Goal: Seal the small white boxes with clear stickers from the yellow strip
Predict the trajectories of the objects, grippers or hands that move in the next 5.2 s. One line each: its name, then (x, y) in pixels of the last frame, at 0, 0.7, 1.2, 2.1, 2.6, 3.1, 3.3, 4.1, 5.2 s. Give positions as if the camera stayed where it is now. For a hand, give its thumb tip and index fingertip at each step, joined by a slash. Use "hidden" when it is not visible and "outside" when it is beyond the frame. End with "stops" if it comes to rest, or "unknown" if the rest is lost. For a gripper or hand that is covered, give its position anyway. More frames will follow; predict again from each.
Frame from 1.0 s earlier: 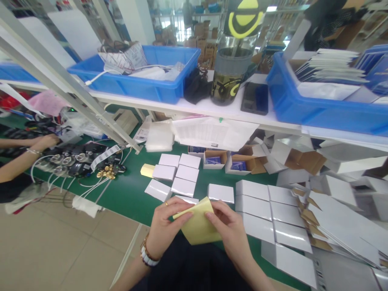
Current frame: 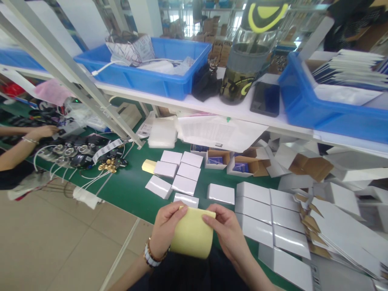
yellow sticker backing sheet: (193, 232) (192, 236) (190, 227) (187, 210) (169, 192) (173, 192) stops
left hand: (187, 206)/(185, 221) (196, 212)/(193, 219) (189, 203)/(188, 210) (185, 190)/(184, 196) (196, 182)/(194, 180) (217, 200)/(219, 196) stops
right hand: (204, 214)/(207, 220) (197, 214)/(200, 219) (207, 211)/(208, 216) (203, 199)/(199, 201) (229, 193)/(229, 195) (225, 199)/(225, 200) (224, 199)/(223, 201) stops

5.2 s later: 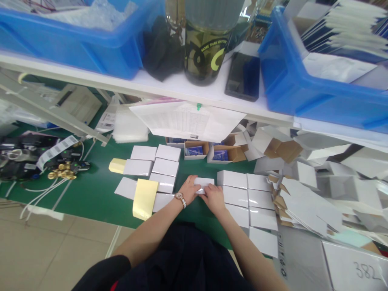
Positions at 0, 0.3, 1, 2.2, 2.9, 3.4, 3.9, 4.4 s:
yellow sticker backing sheet: (145, 199) (145, 199) (145, 199) (145, 199) (145, 202) (157, 210) (158, 215) (153, 202)
small white box: (204, 185) (204, 185) (205, 185) (194, 161) (192, 166) stops
small white box: (233, 179) (233, 179) (233, 179) (232, 178) (197, 190) (189, 196) stops
left hand: (197, 193)/(200, 190) (197, 193)/(199, 190) (196, 194)/(199, 190) (190, 168)/(194, 165) (142, 190)/(132, 184) (150, 194)/(150, 193) (153, 196)/(148, 198) (150, 183)/(149, 185)
right hand: (202, 193)/(205, 194) (206, 193)/(206, 195) (205, 192)/(208, 195) (231, 180)/(235, 172) (194, 193)/(193, 180) (170, 198)/(168, 194) (168, 200)/(166, 205) (197, 190)/(198, 192)

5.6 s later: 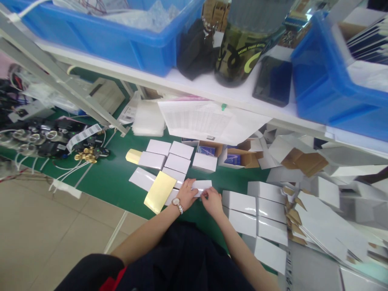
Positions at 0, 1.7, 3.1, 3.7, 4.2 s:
small white box: (201, 188) (199, 193) (201, 189) (196, 191) (197, 180)
left hand: (196, 197)/(196, 195) (197, 200)/(197, 195) (195, 198)/(196, 193) (185, 193)/(185, 184) (161, 183)/(156, 176)
right hand: (203, 195)/(203, 197) (204, 201)/(203, 203) (204, 193)/(206, 196) (204, 198)/(204, 184) (223, 191)/(225, 180)

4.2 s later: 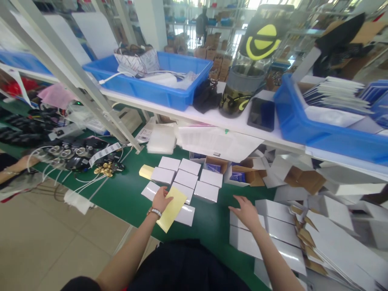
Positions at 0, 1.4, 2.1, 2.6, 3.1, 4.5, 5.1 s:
yellow sticker backing sheet: (172, 208) (185, 225) (187, 215) (175, 191) stops
small white box: (246, 220) (217, 221) (217, 221) (213, 221) (214, 217) stops
left hand: (172, 197)/(168, 189) (190, 214)/(186, 218) (182, 201)/(175, 207) (203, 221)/(203, 213) (208, 232)/(211, 213) (210, 227)/(210, 223) (210, 227)/(210, 223)
right hand: (232, 207)/(233, 197) (196, 204)/(193, 206) (213, 208)/(214, 208) (223, 213)/(220, 217) (222, 219)/(224, 223) (216, 226)/(216, 227) (216, 225)/(217, 227)

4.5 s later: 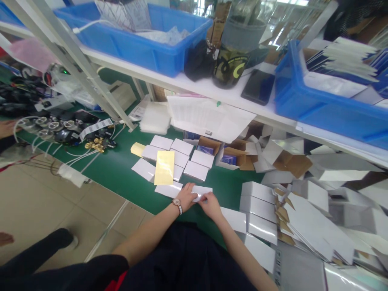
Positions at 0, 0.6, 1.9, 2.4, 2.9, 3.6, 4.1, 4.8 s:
small white box: (202, 194) (202, 194) (202, 192) (205, 191) (208, 189) (196, 188) (191, 182) (189, 183)
small white box: (233, 220) (233, 220) (233, 220) (233, 220) (233, 220) (233, 220) (233, 220) (220, 219)

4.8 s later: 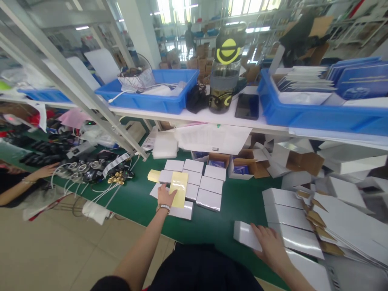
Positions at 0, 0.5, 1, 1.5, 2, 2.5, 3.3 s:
yellow sticker backing sheet: (178, 189) (179, 199) (187, 232) (197, 244) (200, 250) (202, 249) (201, 246)
small white box: (249, 235) (208, 219) stops
left hand: (175, 190)/(167, 184) (178, 193)/(177, 194) (183, 212)/(185, 213) (188, 223)/(190, 225) (187, 224)/(187, 229) (186, 225)/(181, 235) (187, 222)/(181, 223)
right hand: (259, 246)/(248, 226) (207, 212)/(206, 202) (197, 203)/(189, 197) (195, 231)/(190, 216) (202, 228)/(201, 227) (204, 227)/(205, 236) (205, 221)/(205, 229)

